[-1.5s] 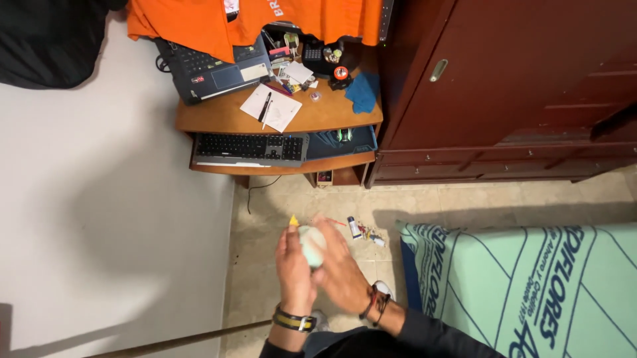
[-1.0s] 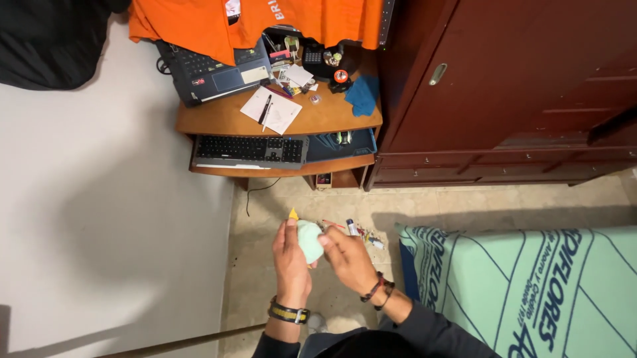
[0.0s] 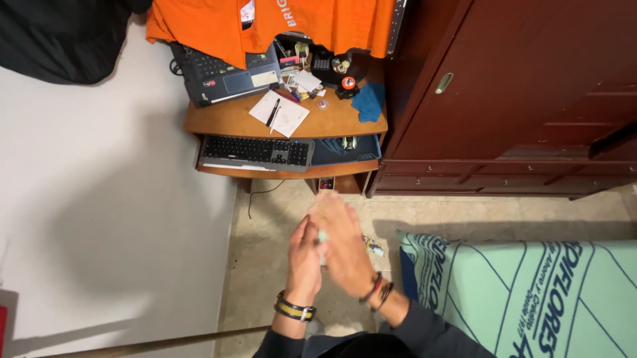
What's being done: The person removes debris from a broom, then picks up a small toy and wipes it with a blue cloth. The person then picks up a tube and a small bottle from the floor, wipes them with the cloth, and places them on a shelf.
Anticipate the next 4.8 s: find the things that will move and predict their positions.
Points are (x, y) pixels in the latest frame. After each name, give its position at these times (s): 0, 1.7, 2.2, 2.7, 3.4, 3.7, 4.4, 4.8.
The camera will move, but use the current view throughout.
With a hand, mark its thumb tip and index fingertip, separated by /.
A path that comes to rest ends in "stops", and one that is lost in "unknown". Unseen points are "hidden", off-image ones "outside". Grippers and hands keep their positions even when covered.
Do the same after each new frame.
mint green plush toy with yellow wings: (321, 239) (323, 122) (324, 83) (310, 103) (252, 215) (235, 231) (254, 201) (256, 208)
blue cloth: (368, 102) (368, 102) (373, 99) (384, 94) (259, 197) (226, 219) (270, 229) (256, 196)
left hand: (316, 220)/(326, 210) (314, 124)/(319, 106) (328, 91)/(319, 83) (308, 98)/(298, 103) (254, 204)/(256, 206) (213, 198)/(237, 194) (228, 180)/(253, 183) (237, 186)/(256, 198)
right hand: (323, 234)/(305, 214) (353, 135)/(354, 132) (378, 104)/(381, 106) (399, 100)/(401, 107) (280, 190)/(280, 198) (237, 222)/(235, 210) (277, 236)/(276, 229) (260, 220)/(259, 209)

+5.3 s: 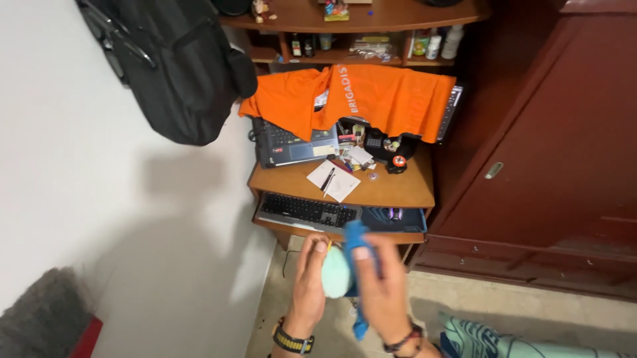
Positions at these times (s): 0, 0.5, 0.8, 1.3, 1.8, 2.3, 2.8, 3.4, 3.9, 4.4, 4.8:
mint green plush toy with yellow wings: (335, 271) (324, 264) (316, 256) (321, 264) (329, 245) (321, 244) (311, 246) (313, 236) (323, 245) (329, 246) (333, 251)
blue cloth: (358, 259) (357, 269) (332, 281) (334, 283) (355, 307) (375, 296) (336, 279) (338, 285) (345, 260) (355, 241) (345, 305)
left hand: (318, 242)/(327, 248) (308, 240)/(317, 248) (297, 236)/(306, 243) (303, 240)/(310, 246) (317, 247)/(319, 227) (303, 236)/(322, 229) (297, 235)/(308, 230) (295, 231)/(303, 223) (317, 239)/(321, 227) (333, 242)/(327, 230) (321, 240)/(328, 231)
right hand: (362, 253)/(353, 244) (356, 260)/(353, 255) (322, 296)/(318, 287) (326, 281)/(327, 277) (372, 271)/(372, 283) (395, 262)/(390, 261) (336, 280)/(337, 276) (336, 281)/(335, 274) (336, 268)/(337, 268) (346, 248)/(343, 241) (360, 250)/(352, 248)

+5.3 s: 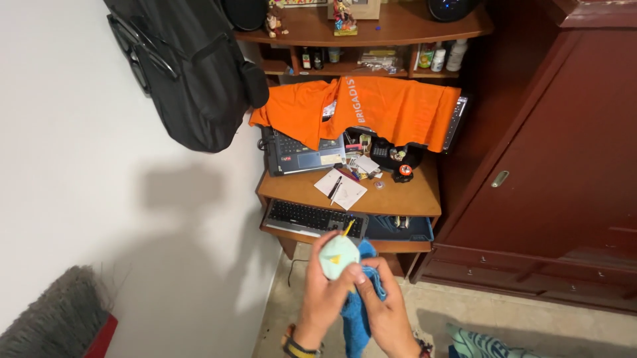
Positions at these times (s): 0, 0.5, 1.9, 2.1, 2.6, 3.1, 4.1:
mint green plush toy with yellow wings: (339, 258) (330, 271) (323, 271) (334, 272) (319, 270) (335, 278) (336, 254)
blue cloth: (360, 298) (358, 247) (353, 307) (361, 288) (368, 293) (363, 242) (364, 271)
left hand: (357, 268)/(341, 235) (332, 265)/(334, 253) (316, 264)/(326, 255) (328, 263)/(338, 255) (307, 253)/(319, 252) (324, 260)/(340, 263) (328, 249)/(334, 235)
right hand: (362, 272)/(358, 268) (347, 265)/(346, 264) (357, 284)/(354, 277) (358, 278)/(358, 270) (386, 255)/(384, 260) (376, 229)/(380, 232) (351, 255)/(349, 246)

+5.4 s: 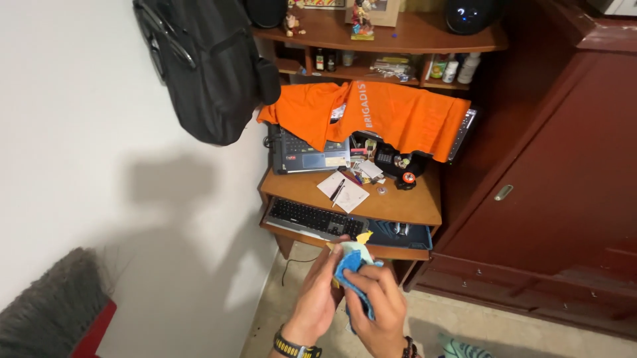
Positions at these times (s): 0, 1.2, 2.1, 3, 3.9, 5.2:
mint green plush toy with yellow wings: (353, 259) (343, 260) (343, 265) (345, 275) (368, 298) (359, 282)
blue cloth: (353, 275) (358, 294) (363, 280) (403, 306) (378, 282) (397, 310)
left hand: (338, 248)/(352, 239) (341, 256)/(338, 255) (332, 260)/(340, 250) (363, 292)/(349, 259) (376, 311)/(377, 299) (362, 295)/(366, 267)
right hand: (349, 284)/(348, 273) (353, 283)/(354, 273) (357, 291)/(356, 281) (416, 277)/(418, 272) (387, 285)/(376, 294) (382, 279)/(380, 268)

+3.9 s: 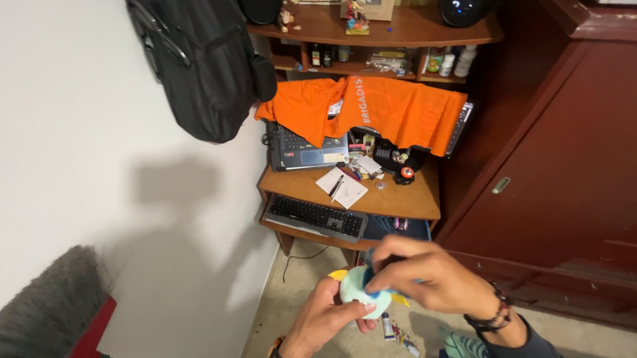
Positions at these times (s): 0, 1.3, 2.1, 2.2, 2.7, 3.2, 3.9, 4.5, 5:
mint green plush toy with yellow wings: (364, 292) (356, 277) (346, 271) (347, 272) (365, 295) (344, 268) (328, 288) (331, 283) (317, 266)
blue cloth: (372, 275) (391, 303) (373, 296) (358, 309) (456, 259) (377, 298) (357, 304) (376, 303) (363, 320)
left hand: (372, 305)/(374, 293) (358, 290)/(363, 262) (353, 282)/(348, 253) (343, 283)/(346, 253) (362, 306)/(358, 259) (336, 269)/(343, 243) (309, 260)/(337, 266) (309, 260)/(345, 257) (294, 252)/(317, 253)
right hand: (382, 278)/(370, 288) (376, 273)/(375, 262) (364, 273)/(362, 265) (351, 286)/(347, 278) (450, 230)/(452, 216) (370, 265)/(367, 251) (349, 287)/(351, 281) (369, 280)/(368, 277) (352, 303)/(352, 303)

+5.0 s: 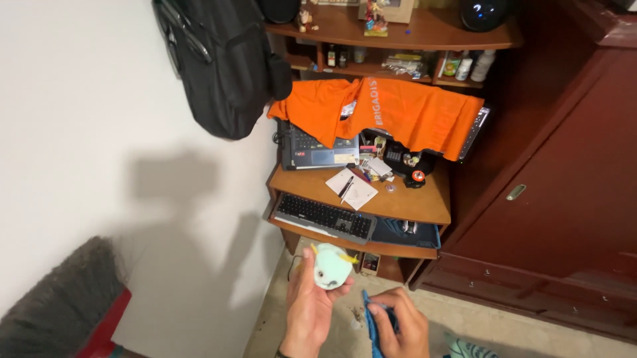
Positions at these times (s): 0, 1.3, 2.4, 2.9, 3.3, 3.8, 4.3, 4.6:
mint green plush toy with yellow wings: (331, 266) (337, 270) (341, 283) (345, 276) (334, 283) (333, 283) (322, 295) (332, 304)
blue cloth: (377, 322) (341, 317) (353, 303) (349, 300) (377, 315) (363, 322) (353, 357) outside
left hand: (308, 251)/(330, 253) (318, 253)/(335, 261) (334, 260)/(346, 270) (331, 256)/(345, 267) (324, 257)/(337, 267) (326, 258)/(318, 254) (315, 272)/(323, 275) (332, 292)/(338, 293)
right hand: (367, 305)/(366, 304) (339, 300)/(339, 301) (350, 290)/(349, 287) (347, 289)/(347, 285) (371, 282)/(373, 281) (357, 306)/(357, 309) (342, 335)/(346, 336) (412, 337)/(412, 342)

